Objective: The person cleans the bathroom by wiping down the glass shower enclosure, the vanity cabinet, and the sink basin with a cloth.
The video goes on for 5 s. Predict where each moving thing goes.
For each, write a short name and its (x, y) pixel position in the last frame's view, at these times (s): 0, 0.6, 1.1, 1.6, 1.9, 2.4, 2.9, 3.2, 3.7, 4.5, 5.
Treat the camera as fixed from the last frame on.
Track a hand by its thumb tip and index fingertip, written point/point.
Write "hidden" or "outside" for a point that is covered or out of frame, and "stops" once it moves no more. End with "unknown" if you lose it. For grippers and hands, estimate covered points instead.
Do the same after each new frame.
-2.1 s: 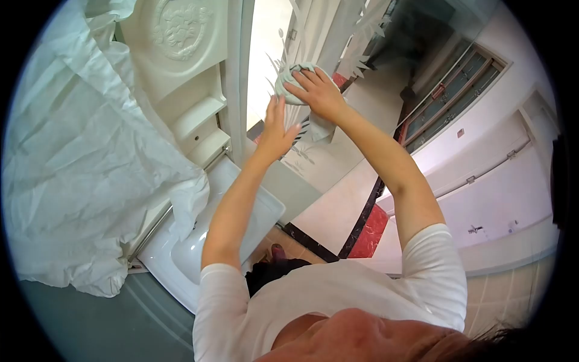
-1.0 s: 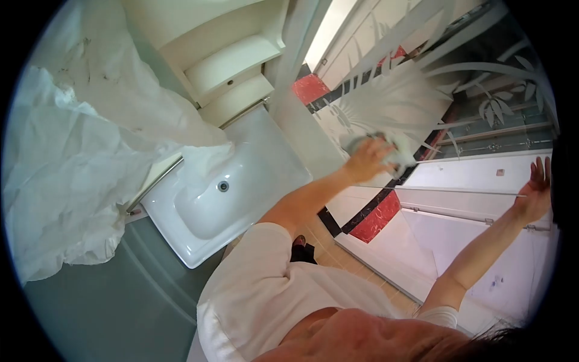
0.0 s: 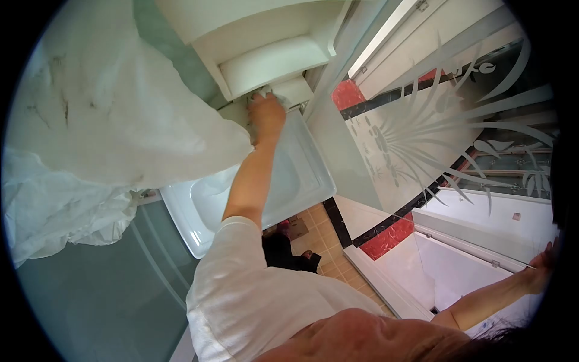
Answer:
pale gray-green cleaning cloth: (264, 101) (304, 203) (259, 217) (263, 226) (262, 227) (263, 227) (273, 252) (242, 299) outside outside outside
left hand: (272, 105)/(268, 100) (300, 211)/(304, 192) (262, 225)/(260, 211) (268, 230)/(267, 220) (268, 233)/(268, 220) (269, 231)/(268, 221) (275, 255)/(268, 248) (247, 300)/(238, 302) outside outside outside

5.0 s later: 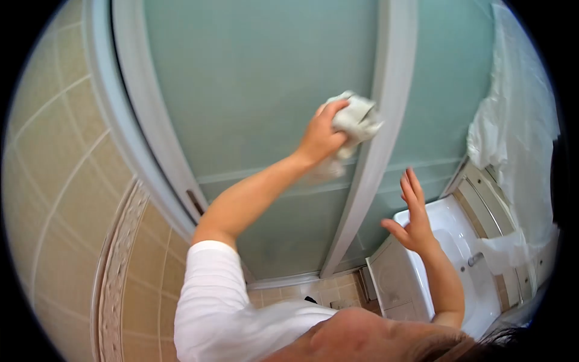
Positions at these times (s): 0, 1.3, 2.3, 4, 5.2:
pale gray-green cleaning cloth: (353, 125) hidden (224, 99) (408, 34) (474, 97)

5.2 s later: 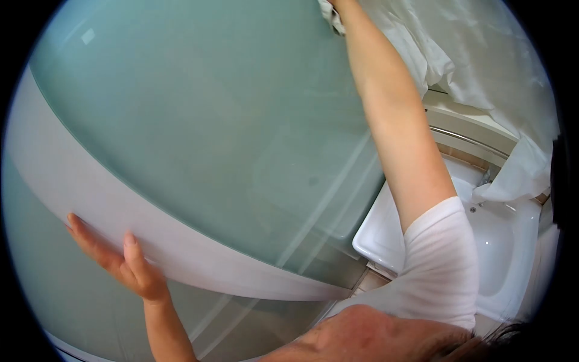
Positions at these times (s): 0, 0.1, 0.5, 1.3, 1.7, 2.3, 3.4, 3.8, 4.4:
pale gray-green cleaning cloth: (331, 14) (340, 21) (345, 46) (373, 88) (265, 224) (376, 115) (368, 138) (392, 166) (343, 251)
left hand: (121, 238)/(72, 214) (123, 237)/(74, 214) (122, 238)/(81, 215) (114, 241)/(78, 209) (112, 241)/(72, 212) (114, 236)/(81, 207) (136, 242)/(114, 222) (125, 254)/(106, 234) (169, 257)/(123, 243)
right hand: outside outside (339, 39)/(350, 26) (359, 103)/(372, 93) (271, 250)/(271, 223) (362, 128)/(376, 113) (351, 155)/(363, 135) (381, 159)/(390, 160) (321, 260)/(339, 248)

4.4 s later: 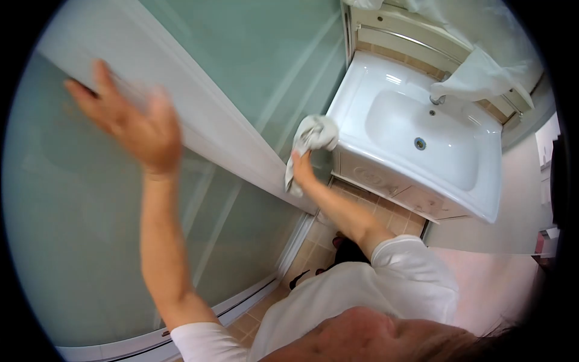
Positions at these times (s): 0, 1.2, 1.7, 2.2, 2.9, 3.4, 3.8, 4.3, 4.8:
pale gray-green cleaning cloth: (312, 140) (67, 270) (78, 329) (127, 329) (173, 322) (127, 341) (140, 303) hidden outside
left hand: (153, 86)/(107, 59) (139, 358)/outside (92, 331)/(73, 334) unknown
right hand: (293, 151)/(307, 139) (88, 263)/(67, 272) (48, 303)/(49, 318) unknown

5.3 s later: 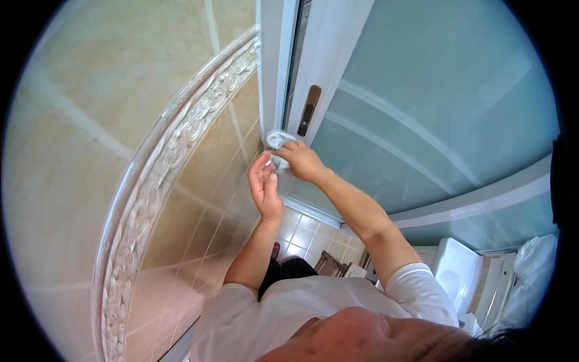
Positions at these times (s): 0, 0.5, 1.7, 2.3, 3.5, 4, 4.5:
pale gray-green cleaning cloth: (280, 148) (330, 30) (453, 95) (459, 177) (373, 160) (384, 171) (303, 123)
left hand: (270, 173)/(259, 153) (287, 82)/(264, 43) (459, 129)/(476, 106) (454, 195)/(465, 197) (383, 146)/(391, 145) (375, 157)/(385, 157) (293, 108)/(301, 96)
right hand: (287, 159)/(273, 147) (333, 27)/outside (525, 181)/(546, 187) (518, 177)/(538, 182) (464, 193)/(476, 195) (463, 190)/(470, 191) (482, 176)/(491, 174)

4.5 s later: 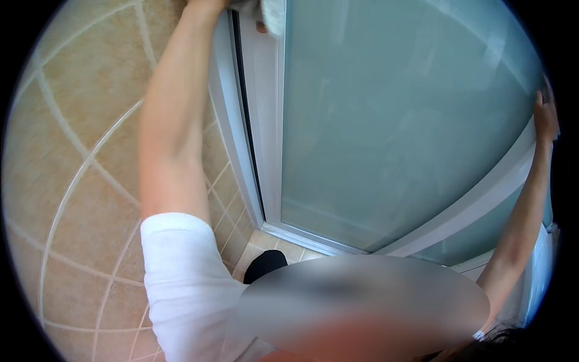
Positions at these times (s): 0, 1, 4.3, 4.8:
pale gray-green cleaning cloth: (264, 13) hidden (449, 168) (404, 229)

